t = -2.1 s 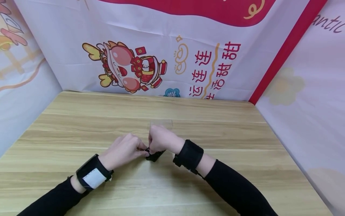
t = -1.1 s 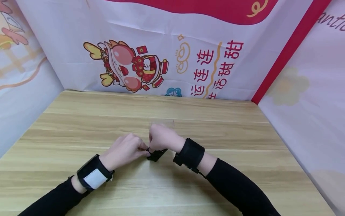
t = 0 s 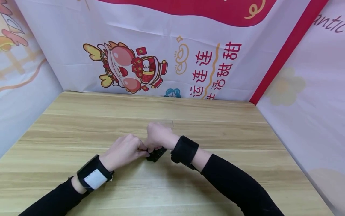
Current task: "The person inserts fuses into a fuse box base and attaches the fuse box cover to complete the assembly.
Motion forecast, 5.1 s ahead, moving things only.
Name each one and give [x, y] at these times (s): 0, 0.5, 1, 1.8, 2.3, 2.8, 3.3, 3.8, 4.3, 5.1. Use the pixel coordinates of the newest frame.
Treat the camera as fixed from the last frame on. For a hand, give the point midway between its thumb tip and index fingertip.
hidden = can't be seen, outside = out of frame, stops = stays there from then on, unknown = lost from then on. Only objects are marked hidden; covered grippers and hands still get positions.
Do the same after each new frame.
black fuse box base: [158, 152] [156, 155] [157, 154] [156, 157] [154, 158] [154, 159] [154, 158] [158, 149] stops
left hand: [146, 154] [146, 153] [147, 153] [147, 154] [147, 152] [147, 153] [148, 155] [147, 155] [146, 156] [143, 144]
right hand: [148, 146] [148, 146] [150, 148] [148, 149] [148, 151] [148, 151] [152, 151] [156, 138] [168, 122] [165, 123]

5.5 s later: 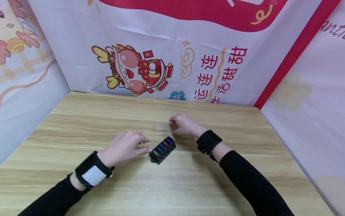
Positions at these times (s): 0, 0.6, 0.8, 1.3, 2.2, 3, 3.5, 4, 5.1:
clear plastic fuse box cover: [166, 127] [166, 127] [166, 127] [168, 128] [160, 130] [161, 143] [162, 145] stops
left hand: [147, 147] [147, 146] [147, 144] [146, 137] [149, 136] [153, 151] [155, 153] [155, 154] [153, 156]
right hand: [169, 127] [169, 128] [169, 128] [171, 126] [163, 128] [164, 136] [165, 138] stops

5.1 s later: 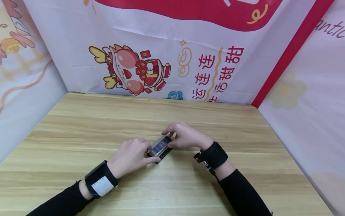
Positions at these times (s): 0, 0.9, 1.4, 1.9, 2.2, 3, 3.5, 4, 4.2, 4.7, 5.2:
left hand: [152, 156] [152, 155] [152, 155] [150, 146] [152, 149] stops
right hand: [163, 140] [164, 140] [165, 141] [167, 139] [169, 140] stops

